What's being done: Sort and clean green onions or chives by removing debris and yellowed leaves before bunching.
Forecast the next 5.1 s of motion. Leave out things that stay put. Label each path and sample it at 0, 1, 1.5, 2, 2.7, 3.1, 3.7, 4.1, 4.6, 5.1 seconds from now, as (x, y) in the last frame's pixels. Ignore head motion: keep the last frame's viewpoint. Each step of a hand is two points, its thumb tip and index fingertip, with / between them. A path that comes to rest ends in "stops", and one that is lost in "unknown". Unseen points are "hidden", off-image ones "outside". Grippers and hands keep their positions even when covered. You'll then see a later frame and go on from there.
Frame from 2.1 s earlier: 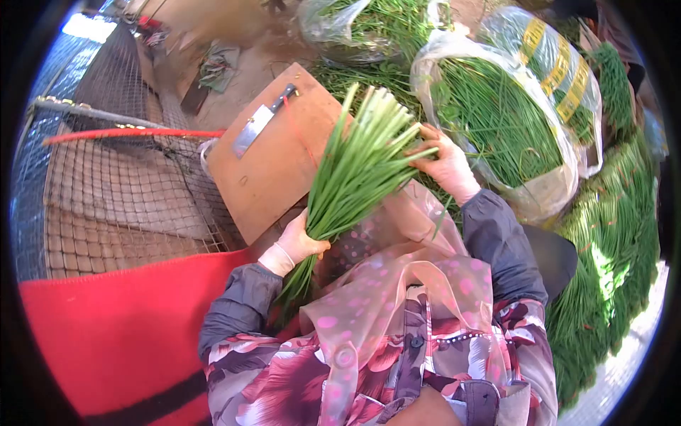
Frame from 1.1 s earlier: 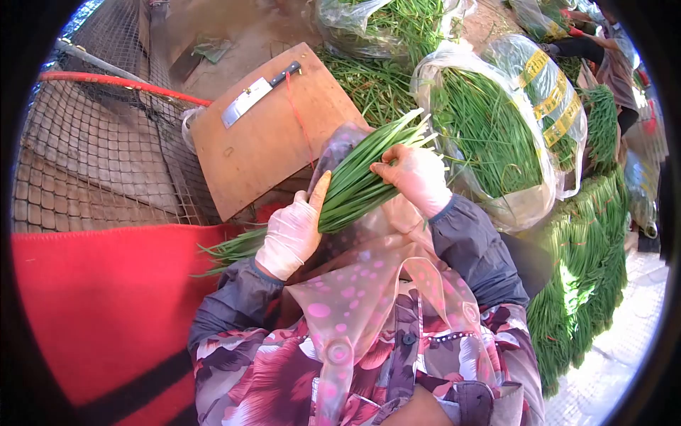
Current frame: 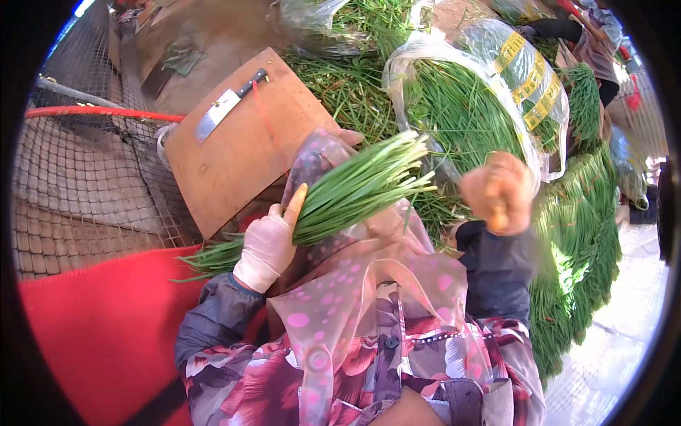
smaller bunch of cleaned chives: (334, 200) (347, 196) (342, 181) (311, 169) (297, 175) (244, 161) (249, 133) (250, 126) (245, 116) (249, 122)
left hand: (288, 231)/(300, 188) (294, 225)/(309, 190) (315, 259)/(317, 221) (296, 251)/(303, 245) (284, 257)/(290, 253) (239, 245)/(254, 235) (223, 166)/(227, 136) (223, 145)/(224, 116) (219, 107)/(221, 88) (274, 103)/(268, 84)
right hand: (507, 179)/(495, 196) (428, 147)/(418, 142) (490, 126)/(478, 142) (405, 171)/(387, 158) (374, 104)/(363, 110) (483, 154)/(480, 150) (424, 200)/(428, 188) (424, 199)/(426, 191) (388, 107)/(378, 98) (298, 120)/(292, 116)

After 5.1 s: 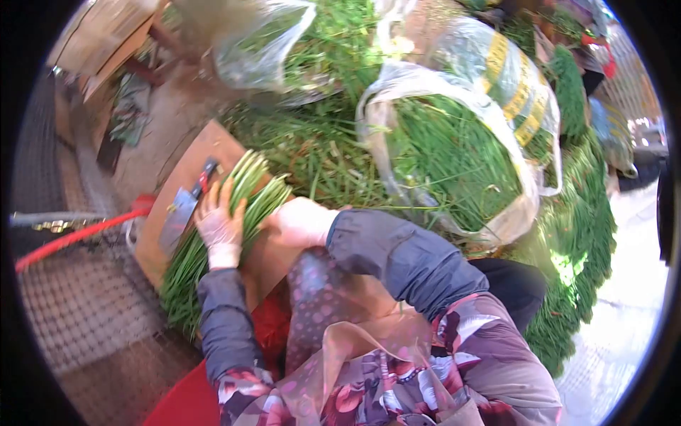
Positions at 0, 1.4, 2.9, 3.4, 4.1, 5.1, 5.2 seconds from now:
thick bunch of long chives: hidden (444, 106) (446, 156) (447, 155) (515, 175) (498, 307) (489, 317)
left hand: (240, 203)/(226, 181) (461, 136)/(430, 123) (452, 170)/(443, 148) (450, 160)/(440, 144) (418, 141)/(417, 136) (503, 346)/(514, 298) (487, 310)/(493, 281)
right hand: (277, 238)/(267, 227) (461, 136)/(467, 110) (453, 169)/(448, 115) (455, 176)/(448, 132) (618, 155)/(617, 143) (552, 262)/(525, 240) (548, 310)/(514, 281)

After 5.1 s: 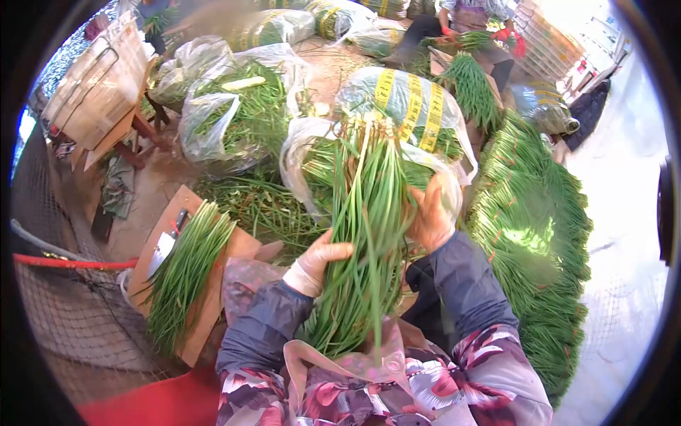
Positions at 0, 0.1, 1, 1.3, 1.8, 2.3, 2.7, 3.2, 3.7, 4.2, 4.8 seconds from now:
thick bunch of long chives: (365, 234) (351, 238) (320, 245) (311, 247) (315, 244) (319, 239) (300, 271) (281, 304) (274, 309) (285, 308) (278, 325)
left hand: (350, 241)/(362, 215) (338, 226)/(349, 215) (307, 267)/(304, 251) (265, 247)/(274, 232) (306, 234)/(314, 228) (335, 309)/(326, 281) (278, 344)/(276, 319) (257, 357)/(253, 326) (258, 356)/(252, 322) (247, 350)/(244, 335) (238, 343)/(236, 314)
right hand: (417, 193)/(386, 189) (406, 216)/(364, 208) (323, 246)/(318, 230) (324, 253)/(316, 237) (327, 245)/(301, 236) (316, 231)/(307, 223) (375, 186)/(355, 184) (346, 262)/(341, 240) (312, 283)/(313, 275) (410, 186)/(404, 190) (271, 306)/(264, 288)

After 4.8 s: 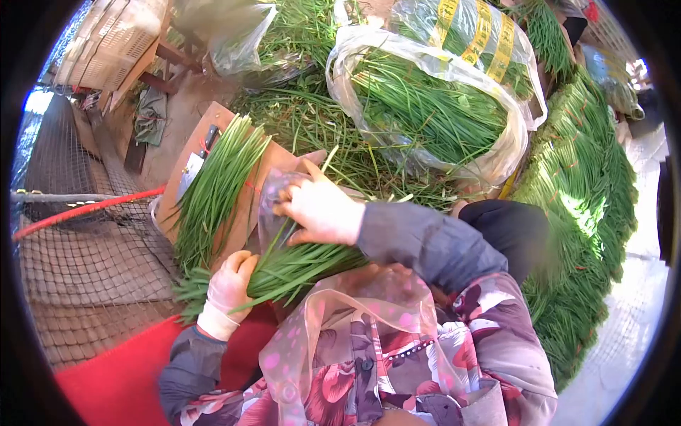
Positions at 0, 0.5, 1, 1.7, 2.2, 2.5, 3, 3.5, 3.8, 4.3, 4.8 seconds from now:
thick bunch of long chives: (303, 266) (316, 264) (311, 245) (303, 225) (301, 227) (320, 226) (305, 204) (299, 206) (299, 200) (305, 202) (302, 212)
left hand: (256, 285)/(255, 252) (275, 296)/(273, 265) (269, 317)/(275, 291) (289, 281)/(280, 262) (286, 283)/(273, 256) (288, 295)/(285, 262) (293, 286)/(294, 263) (286, 286)/(291, 259) (286, 285)/(294, 274) (292, 284)/(298, 268) (284, 289)/(289, 272)
right hand: (297, 244)/(290, 221) (380, 263)/(363, 227) (484, 130)/(472, 122) (334, 198)/(346, 158) (334, 164)/(331, 163) (425, 109)/(414, 110) (345, 183)/(336, 177) (447, 109)/(442, 113) (399, 159)/(408, 132) (340, 190)/(337, 184) (449, 123)/(441, 122)

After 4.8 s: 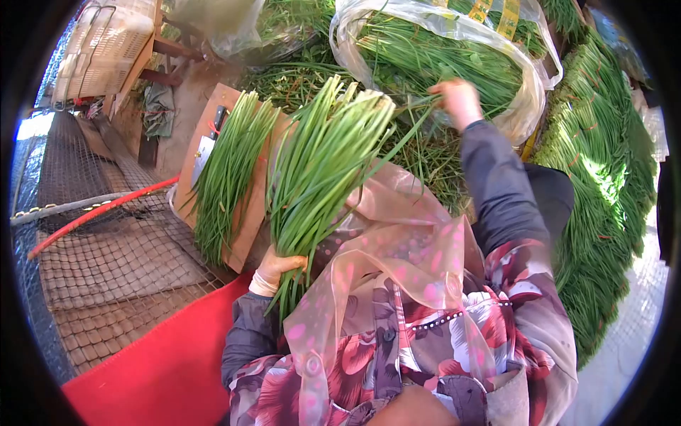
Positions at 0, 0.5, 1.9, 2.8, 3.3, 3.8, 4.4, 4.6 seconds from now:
thick bunch of long chives: (315, 179) (313, 175) (321, 192) (330, 214) (328, 228) (332, 235) (326, 229) (327, 221)
left hand: (302, 259)/(306, 243) (302, 260)/(308, 247) (298, 258)/(289, 233) (281, 271)/(280, 239) (274, 271)/(285, 238) (266, 276)/(281, 247) (264, 268)/(273, 231) (277, 269)/(276, 232)
right hand: (459, 79)/(451, 80) (366, 123)/(361, 133) (369, 118)/(373, 119) (382, 164)/(371, 153) (377, 154)/(376, 123) (444, 133)/(435, 110) (432, 115)/(425, 111) (445, 152)/(440, 133)

